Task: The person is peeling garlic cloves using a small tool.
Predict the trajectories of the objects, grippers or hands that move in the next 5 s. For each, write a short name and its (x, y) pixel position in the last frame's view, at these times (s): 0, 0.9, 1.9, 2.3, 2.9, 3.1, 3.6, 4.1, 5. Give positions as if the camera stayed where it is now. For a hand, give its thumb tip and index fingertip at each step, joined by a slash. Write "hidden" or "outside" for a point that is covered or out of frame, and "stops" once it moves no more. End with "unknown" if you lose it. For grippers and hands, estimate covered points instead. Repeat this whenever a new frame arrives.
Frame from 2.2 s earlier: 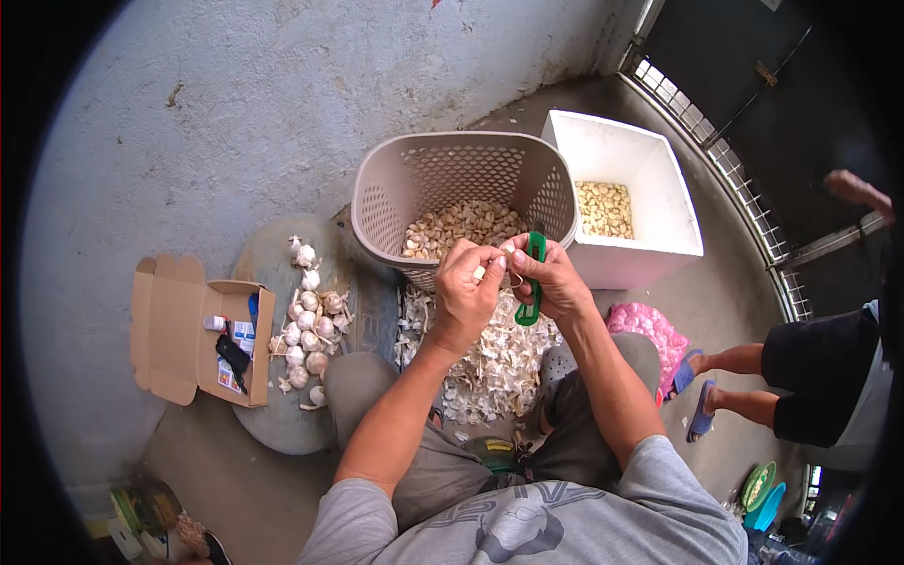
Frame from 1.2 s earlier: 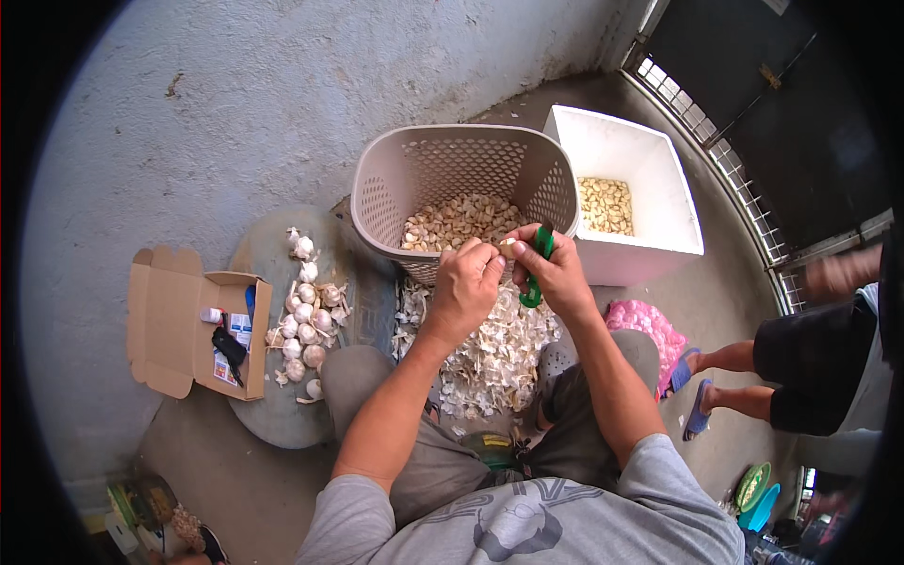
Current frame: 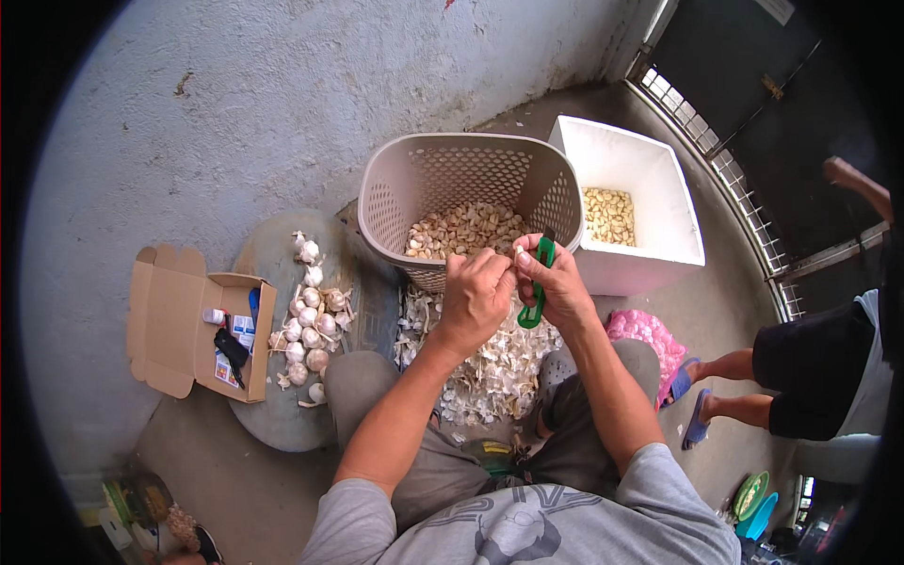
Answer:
right hand: (523, 251)/(517, 248) (532, 241)/(529, 245) (532, 238)/(533, 242) (513, 256)/(509, 258) (503, 274)/(510, 265) (502, 268)/(509, 260) (501, 272)/(507, 266) (502, 274)/(510, 264) (519, 262)/(516, 246)

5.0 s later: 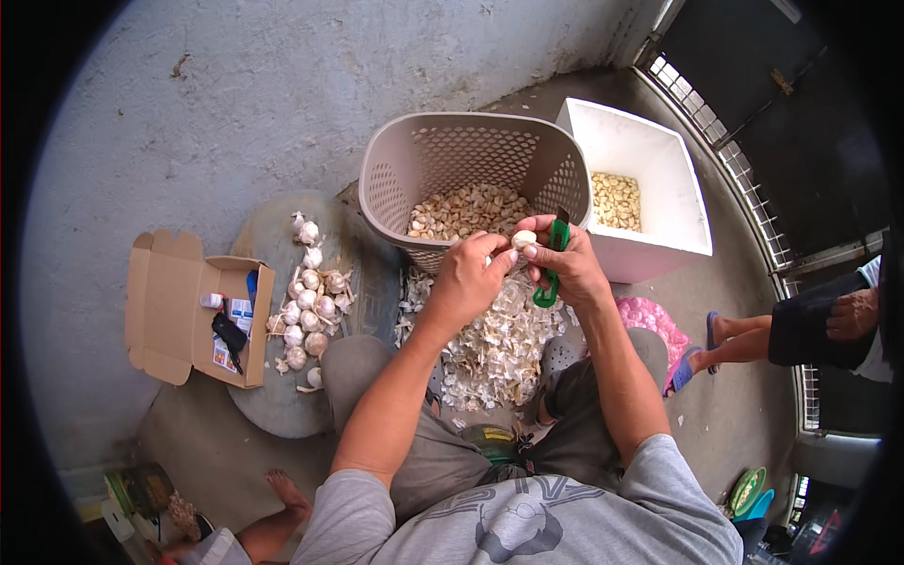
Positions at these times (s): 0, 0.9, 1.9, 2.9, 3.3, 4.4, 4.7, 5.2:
garlic clove: (524, 240) (523, 249) (520, 247) (525, 241) (513, 245) (515, 251) (509, 253) hidden
left hand: (507, 253)/(504, 245) (508, 251)/(506, 251) (506, 252)/(500, 254) (512, 253)/(508, 249) (505, 253)/(498, 253) (505, 250)/(503, 245) (499, 256)/(492, 253) (468, 206)/(496, 213)
right hand: (526, 245)/(523, 228) (519, 245)/(526, 245) (517, 248)/(524, 240) (536, 234)/(527, 230) (521, 234)/(510, 231) (517, 249)/(514, 244) (512, 255)/(512, 252) (534, 242)/(533, 217)

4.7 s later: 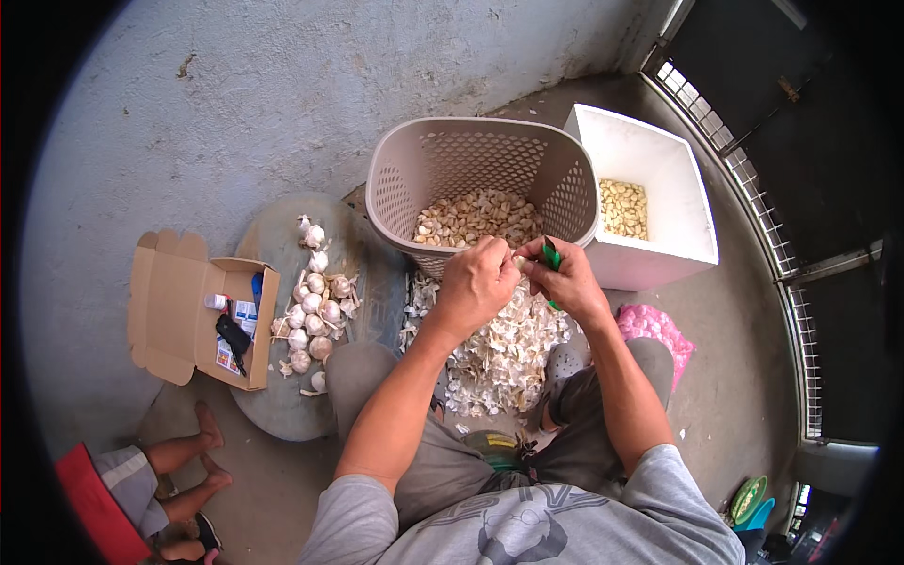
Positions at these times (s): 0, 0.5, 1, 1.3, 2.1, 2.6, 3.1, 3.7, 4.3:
green utility knife: (552, 271) (570, 253) (539, 264) (543, 280) (552, 274) (546, 263) (546, 265) (567, 266) (546, 254)
garlic clove: hidden (492, 257) (497, 258) (500, 258) (514, 254) (514, 250) (513, 249) (500, 234) (518, 254)
left hand: (507, 264)/(499, 261) (476, 214)/(504, 220) (509, 245)/(512, 254) (489, 237)/(502, 245) (510, 237)/(520, 251) (513, 246)/(517, 252) (510, 249)/(510, 254) (510, 236)/(507, 245) (514, 247)/(514, 236)
right hand: (520, 263)/(520, 260) (542, 250)/(541, 225) (507, 268)/(520, 254) (517, 259)/(519, 249) (527, 253)/(520, 242) (520, 260)/(518, 237) (518, 255)/(517, 248) (535, 263)/(527, 249) (514, 241)/(516, 240)

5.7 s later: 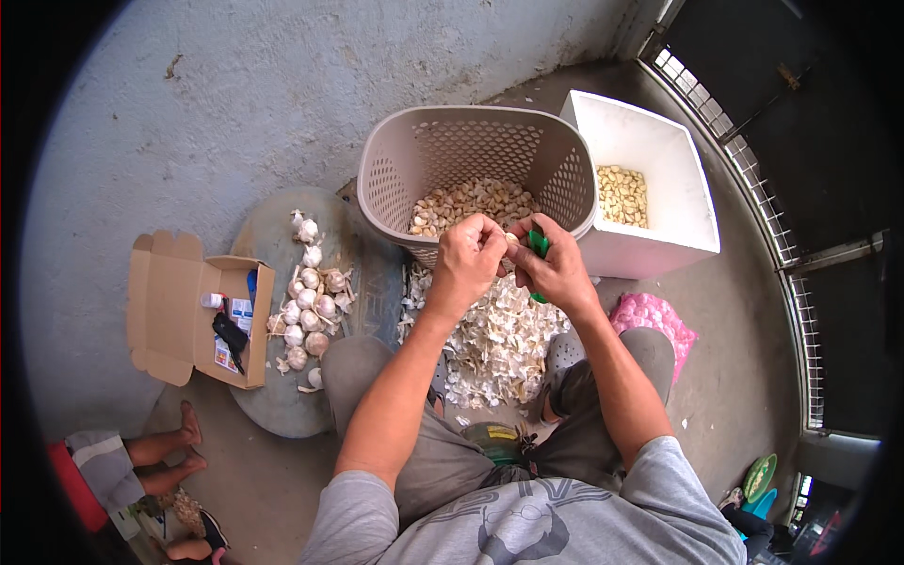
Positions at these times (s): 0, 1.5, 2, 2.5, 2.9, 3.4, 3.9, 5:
green utility knife: (538, 261) (542, 270) (537, 270) (547, 258) (554, 258) (543, 262) (547, 259) (518, 285)
garlic clove: (510, 242) (517, 243) (511, 240) (514, 247) (526, 231) (507, 249) (524, 230) hidden
left hand: (502, 232)/(504, 241) (507, 238)/(509, 247) (508, 238)/(509, 236) (507, 244)/(508, 242) (514, 253)/(513, 254) (501, 241)/(499, 245) (503, 250)/(497, 250) (336, 304)/(328, 275)
right hand: (505, 245)/(512, 243) (523, 233)/(523, 233) (521, 234)/(517, 229) (516, 246)/(518, 245) (536, 228)/(534, 222) (508, 246)/(509, 244) (527, 226)/(527, 223) (514, 286)/(508, 276)

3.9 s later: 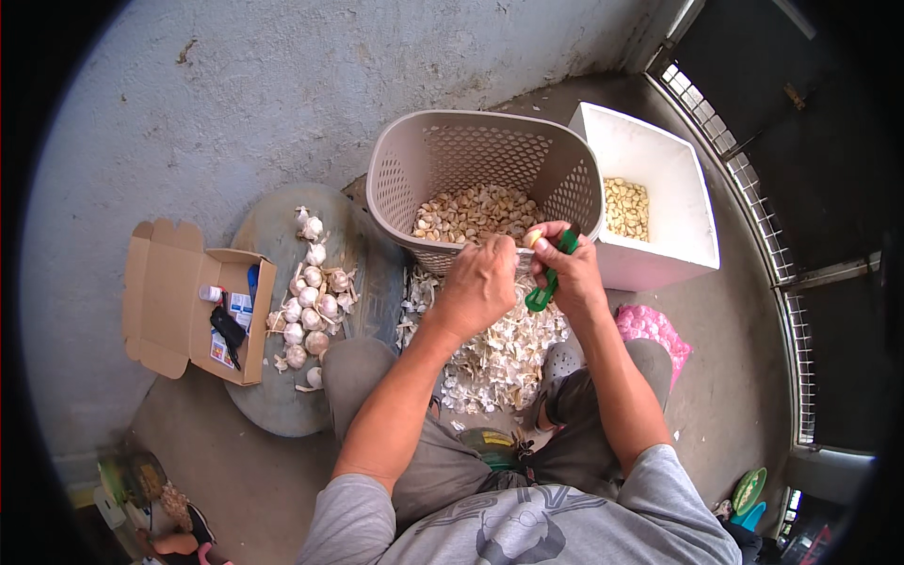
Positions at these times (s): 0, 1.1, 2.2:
green utility knife: (554, 268) (524, 293) (532, 300)
brownish garlic bulb: (339, 281) (337, 280) (512, 271)
left hand: (511, 258)/(505, 258) (338, 303)/(331, 273) (520, 244)/(517, 259)
right hand: (536, 235)/(536, 232) (520, 294)/(514, 284) (497, 284)/(501, 291)

